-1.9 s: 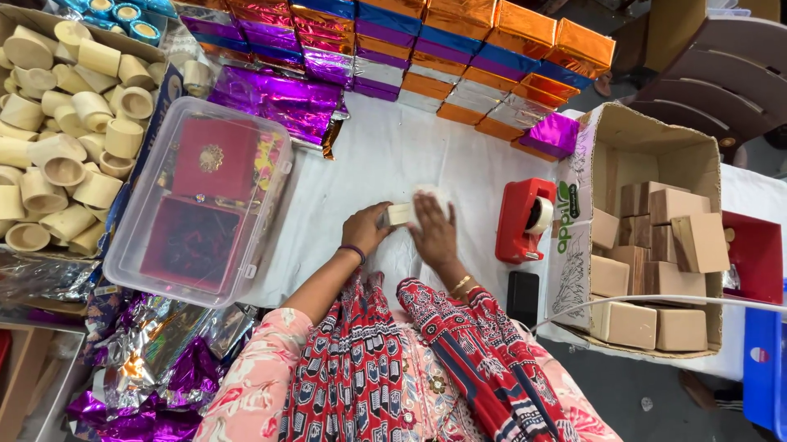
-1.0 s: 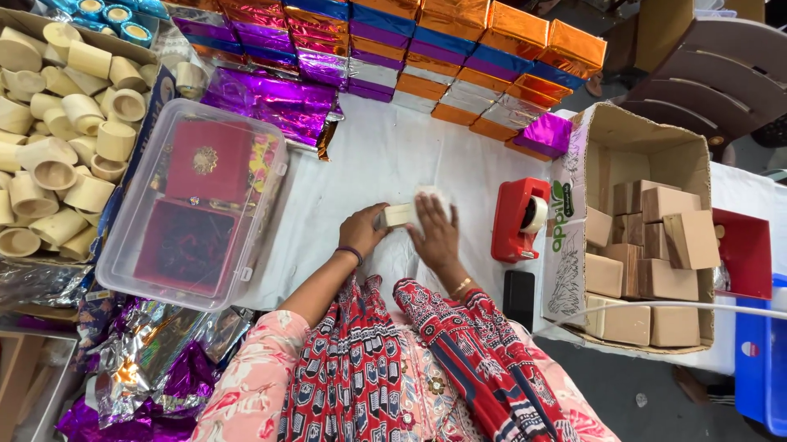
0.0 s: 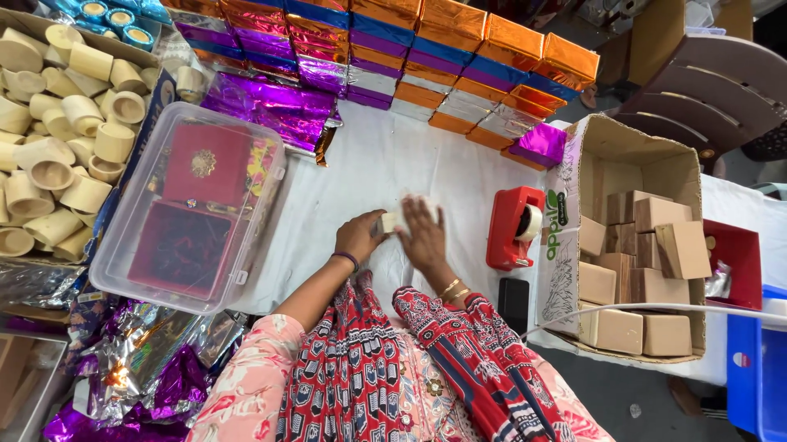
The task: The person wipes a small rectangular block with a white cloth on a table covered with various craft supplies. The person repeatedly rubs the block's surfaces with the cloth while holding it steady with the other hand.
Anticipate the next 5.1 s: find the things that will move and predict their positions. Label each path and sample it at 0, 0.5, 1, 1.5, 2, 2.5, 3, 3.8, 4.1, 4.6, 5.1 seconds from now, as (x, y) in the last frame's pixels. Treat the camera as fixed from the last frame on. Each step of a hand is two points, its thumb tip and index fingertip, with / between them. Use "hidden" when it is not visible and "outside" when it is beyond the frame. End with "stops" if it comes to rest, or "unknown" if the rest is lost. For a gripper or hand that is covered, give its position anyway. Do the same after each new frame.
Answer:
small pale wooden block: (400, 220) (406, 221) (414, 218) (416, 219) (413, 219) (401, 209) (404, 217) (404, 215) (396, 216) (397, 209) (398, 207)
white cloth: (416, 210) (407, 214) (391, 219) (397, 219) (404, 220) (421, 202) (438, 210) (409, 204) (409, 207) (411, 200) (420, 195)
left hand: (387, 235)/(384, 212) (381, 235)/(384, 213) (382, 236)/(383, 213) (383, 235)/(385, 212) (385, 234)/(386, 214) (388, 223)/(385, 202) (388, 228)/(388, 204) (402, 230)/(396, 200) (383, 229)/(389, 204) (384, 214)/(391, 195) (392, 219)/(392, 200)
right hand: (396, 226)/(405, 198) (390, 238)/(396, 209) (375, 249)/(382, 217) (383, 252)/(388, 222) (393, 249)/(396, 222) (401, 213)/(405, 194) (420, 226)/(423, 203) (397, 230)/(398, 200) (389, 238)/(396, 204) (395, 227)/(401, 196) (401, 218)/(407, 190)

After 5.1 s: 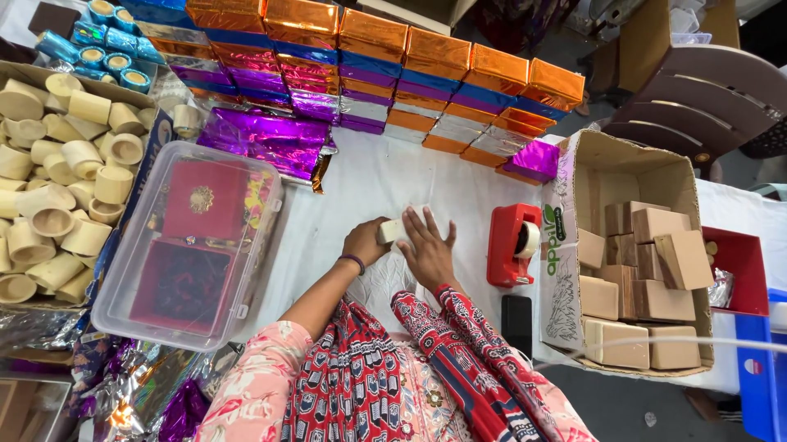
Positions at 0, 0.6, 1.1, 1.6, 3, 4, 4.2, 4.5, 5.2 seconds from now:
white cloth: (418, 217) (403, 225) (420, 214) (418, 216) (414, 223) (413, 222) (412, 222) (401, 224) (405, 221)
right hand: (400, 241)/(406, 213) (394, 244)/(388, 222) (412, 233)/(409, 210) (404, 237)/(404, 213) (418, 235)/(418, 214) (419, 227)/(415, 210) (410, 233)/(404, 216) (408, 228)/(398, 214) (405, 242)/(403, 214)

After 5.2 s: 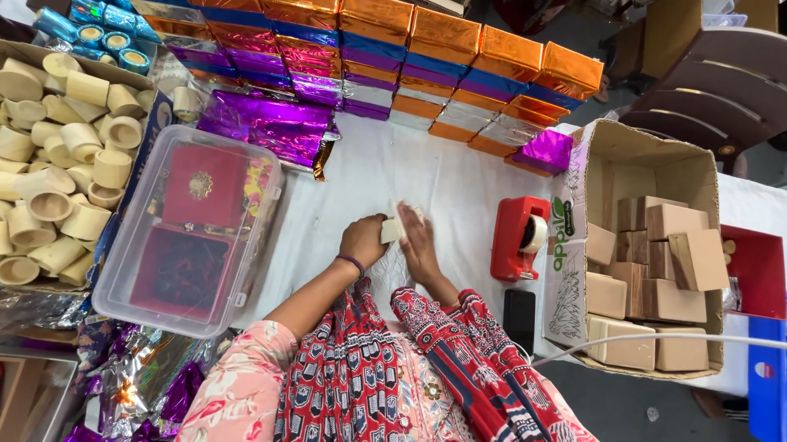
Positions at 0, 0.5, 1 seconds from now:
white cloth: (403, 215) (411, 210) (388, 219)
right hand: (402, 236)/(402, 207) (412, 221)/(414, 197) (394, 245)/(390, 210)

